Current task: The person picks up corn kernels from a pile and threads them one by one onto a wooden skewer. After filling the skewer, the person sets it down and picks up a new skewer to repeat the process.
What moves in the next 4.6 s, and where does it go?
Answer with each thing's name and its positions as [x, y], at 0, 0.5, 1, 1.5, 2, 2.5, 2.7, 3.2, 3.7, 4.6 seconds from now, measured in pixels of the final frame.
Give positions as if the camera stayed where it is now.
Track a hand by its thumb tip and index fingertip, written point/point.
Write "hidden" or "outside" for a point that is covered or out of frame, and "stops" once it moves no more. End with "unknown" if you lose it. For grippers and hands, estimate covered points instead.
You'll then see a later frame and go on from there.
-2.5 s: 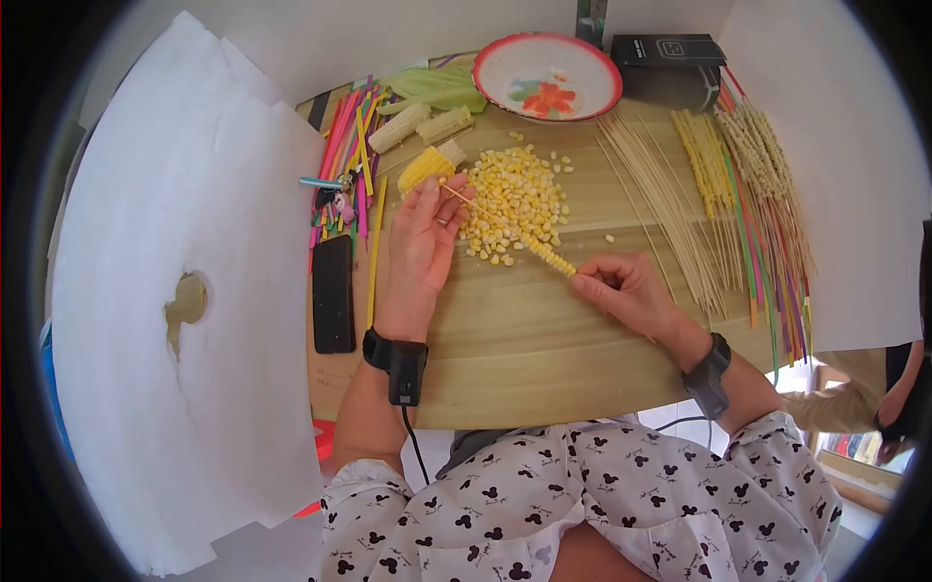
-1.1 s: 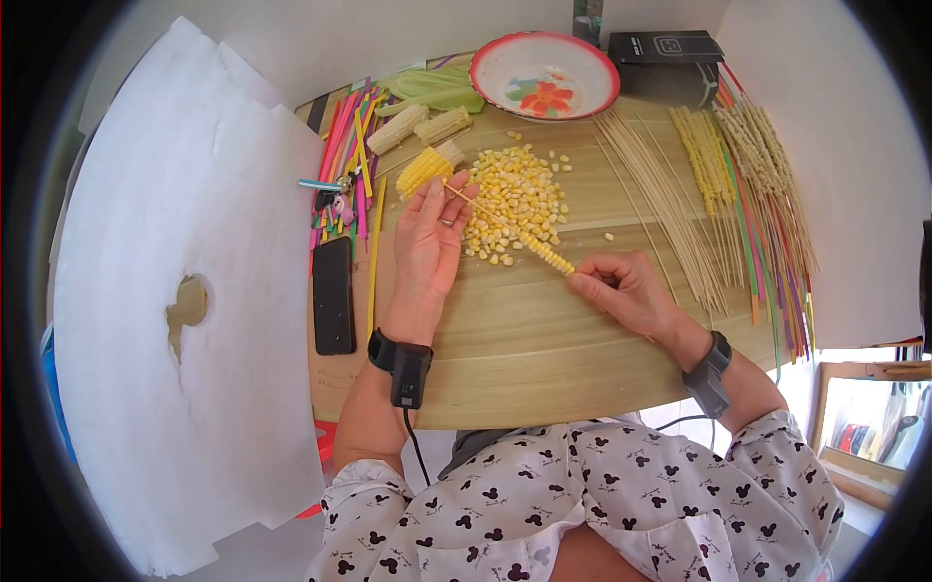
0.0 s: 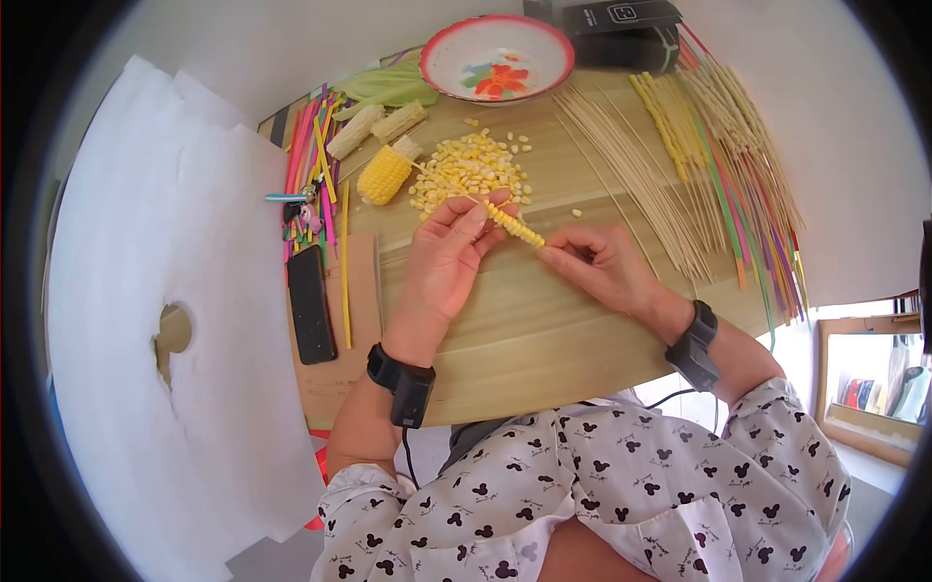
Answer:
wooden skewer with corn kernels: [515, 228] [525, 213] [531, 208] [523, 211] [520, 218] [513, 225] [514, 229] [512, 237] stops
left hand: [478, 211]/[483, 200] [475, 205]/[479, 194] [480, 224]/[484, 207] [486, 227]/[481, 220] [449, 204]/[446, 197] [416, 188]/[411, 176] [397, 186]/[399, 176] [388, 186]/[394, 177] stops

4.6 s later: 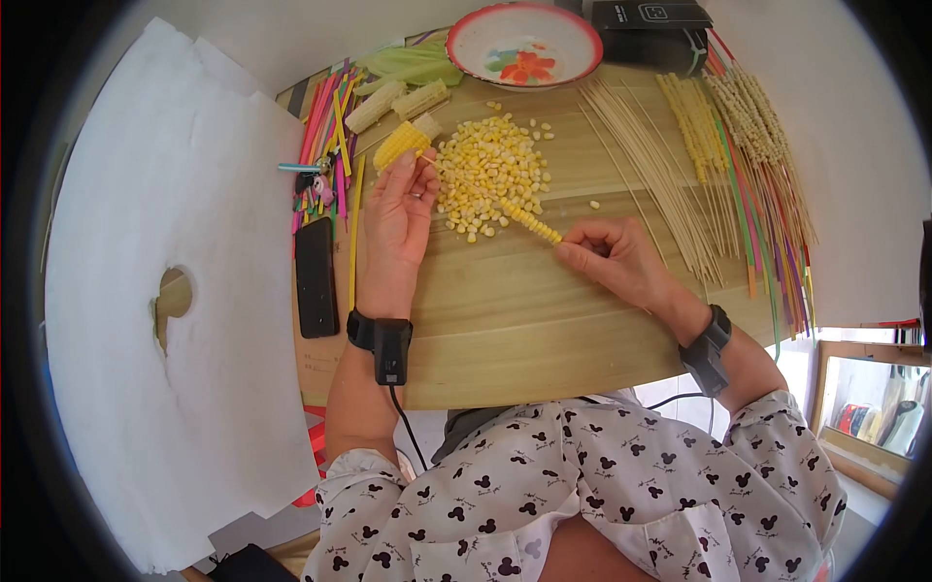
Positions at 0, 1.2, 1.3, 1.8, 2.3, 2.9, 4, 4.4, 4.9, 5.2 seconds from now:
wooden skewer with corn kernels: [532, 223] [534, 219] [534, 219] [536, 215] [543, 203] [556, 190] [540, 206] [545, 195] [537, 200] [532, 210]
yellow corn kernel: [418, 154] [417, 150] [418, 152] [471, 169] hidden hidden hidden hidden hidden hidden
left hand: [405, 159]/[414, 151] [404, 158]/[417, 149] [405, 158]/[417, 151] [457, 174]/[466, 166] [485, 179]/[491, 170] [515, 219]/[513, 205] [504, 205]/[501, 197] [481, 179]/[478, 175] [421, 165]/[431, 155] [409, 174]/[420, 166]
right hand: [564, 253]/[571, 263] [566, 246]/[571, 261] [566, 246]/[572, 261] [567, 245]/[569, 255] [570, 233]/[572, 250] [579, 218]/[583, 236] [569, 234]/[571, 248] [572, 221]/[569, 244] [566, 232]/[570, 244] [562, 244]/[565, 248]

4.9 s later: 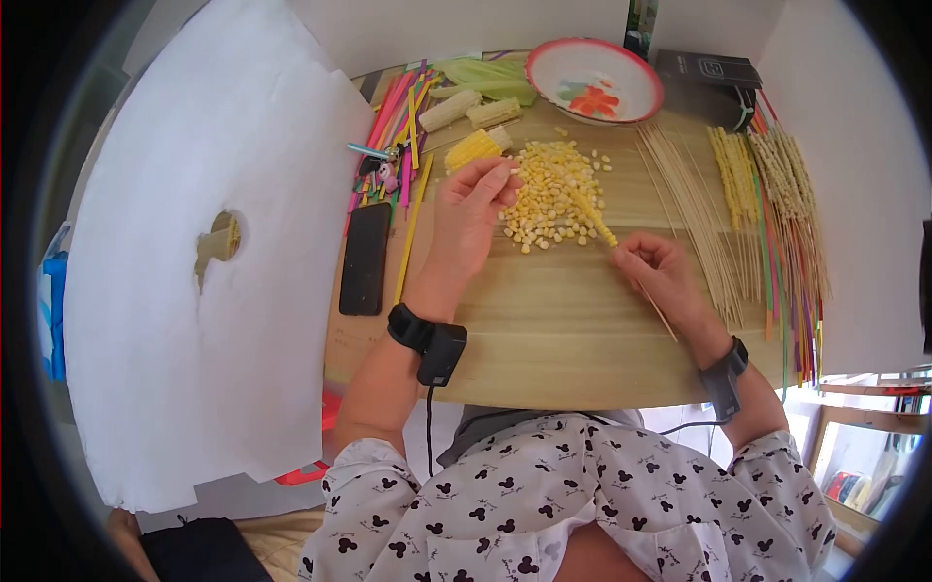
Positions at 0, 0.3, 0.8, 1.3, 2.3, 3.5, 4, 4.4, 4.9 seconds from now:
wooden skewer with corn kernels: [596, 221] [590, 229] [584, 248] stops
yellow corn kernel: [514, 170] [498, 176] [491, 172] stops
left hand: [502, 170]/[511, 163] [484, 176]/[495, 171] [476, 177]/[488, 173] stops
right hand: [617, 253]/[618, 265] [612, 263]/[613, 267] [607, 278]/[609, 285] stops

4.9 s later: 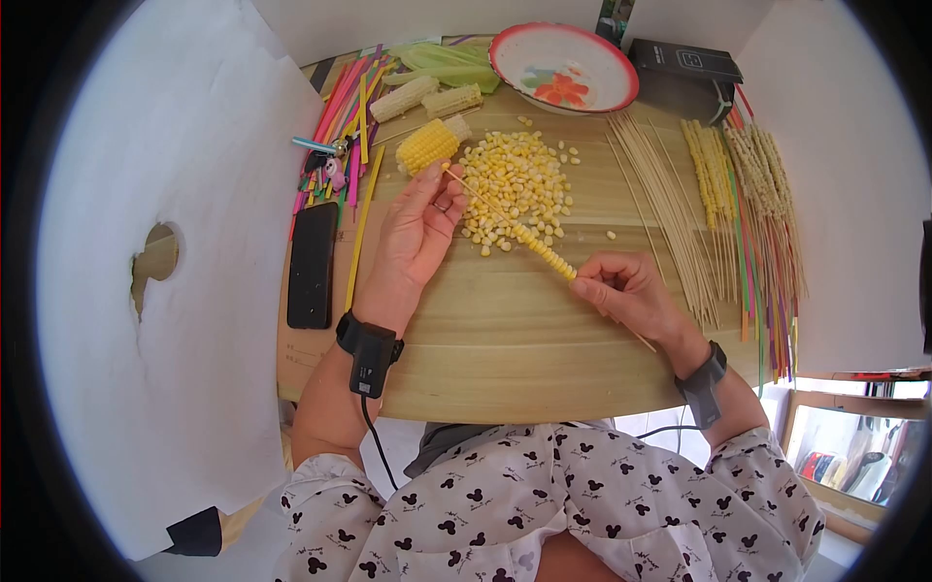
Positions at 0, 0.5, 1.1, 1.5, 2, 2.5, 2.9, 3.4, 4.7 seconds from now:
wooden skewer with corn kernels: [548, 255] [549, 251] [551, 246] [555, 247] [569, 229] [578, 222] [574, 226] [568, 228] [547, 247]
yellow corn kernel: [446, 166] [454, 169] [491, 191] [518, 214] hidden hidden hidden hidden hidden
yellow corn kernel: hidden hidden hidden hidden hidden hidden hidden [481, 184] [440, 166]
left hand: [430, 172]/[445, 162] [439, 175]/[452, 166] [478, 199]/[484, 187] [502, 216]/[512, 206] [492, 206]/[502, 199] [497, 225]/[503, 210] [497, 222]/[497, 214] [475, 189]/[478, 182] [438, 176]/[436, 157]

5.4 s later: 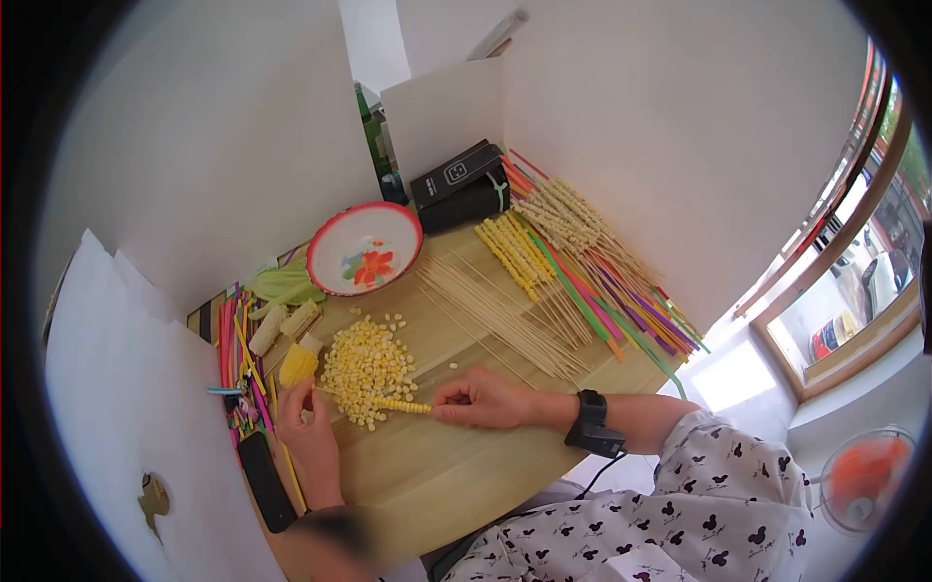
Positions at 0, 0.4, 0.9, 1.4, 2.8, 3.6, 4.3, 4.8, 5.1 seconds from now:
wooden skewer with corn kernels: [403, 406] [402, 407] [404, 406] [408, 406] [402, 402] [407, 385] [408, 376] [407, 383] [407, 387]
left hand: [312, 400]/[309, 382] [315, 400]/[312, 386] [313, 396]/[310, 390] [315, 395]/[310, 385] [367, 404]/[362, 392] [334, 397]/[332, 387] [352, 417]/[351, 409] [354, 416]/[348, 406] [350, 411]/[342, 403]
right hand: [438, 412]/[444, 414] [438, 413]/[444, 418] [438, 411]/[446, 417] [440, 408]/[451, 414] [434, 409]/[447, 419] [438, 393]/[444, 403] [438, 389]/[443, 397] [434, 395]/[442, 405] [434, 399]/[442, 407]

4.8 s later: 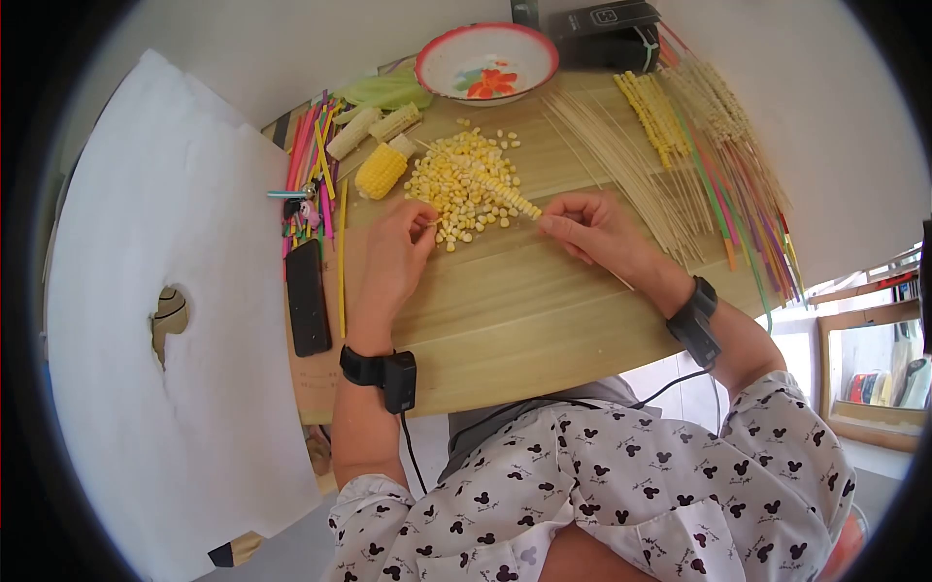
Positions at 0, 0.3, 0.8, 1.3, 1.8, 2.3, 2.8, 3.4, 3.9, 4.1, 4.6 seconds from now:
wooden skewer with corn kernels: [514, 199] [513, 205] [511, 206] [512, 208] [511, 207] [511, 209] [505, 218] [496, 231] stops
left hand: [434, 231]/[430, 217] [430, 223]/[423, 213] [429, 219]/[426, 214] [431, 227]/[427, 217] [418, 214]/[416, 205] [436, 226]/[432, 217] [380, 196]/[380, 183] stops
right hand: [544, 222]/[547, 237] [541, 226]/[546, 241] [539, 229]/[544, 243] [540, 229]/[543, 243] [540, 230]/[544, 243] [539, 232]/[542, 245] [538, 240]/[542, 251] [532, 252]/[536, 261] stops

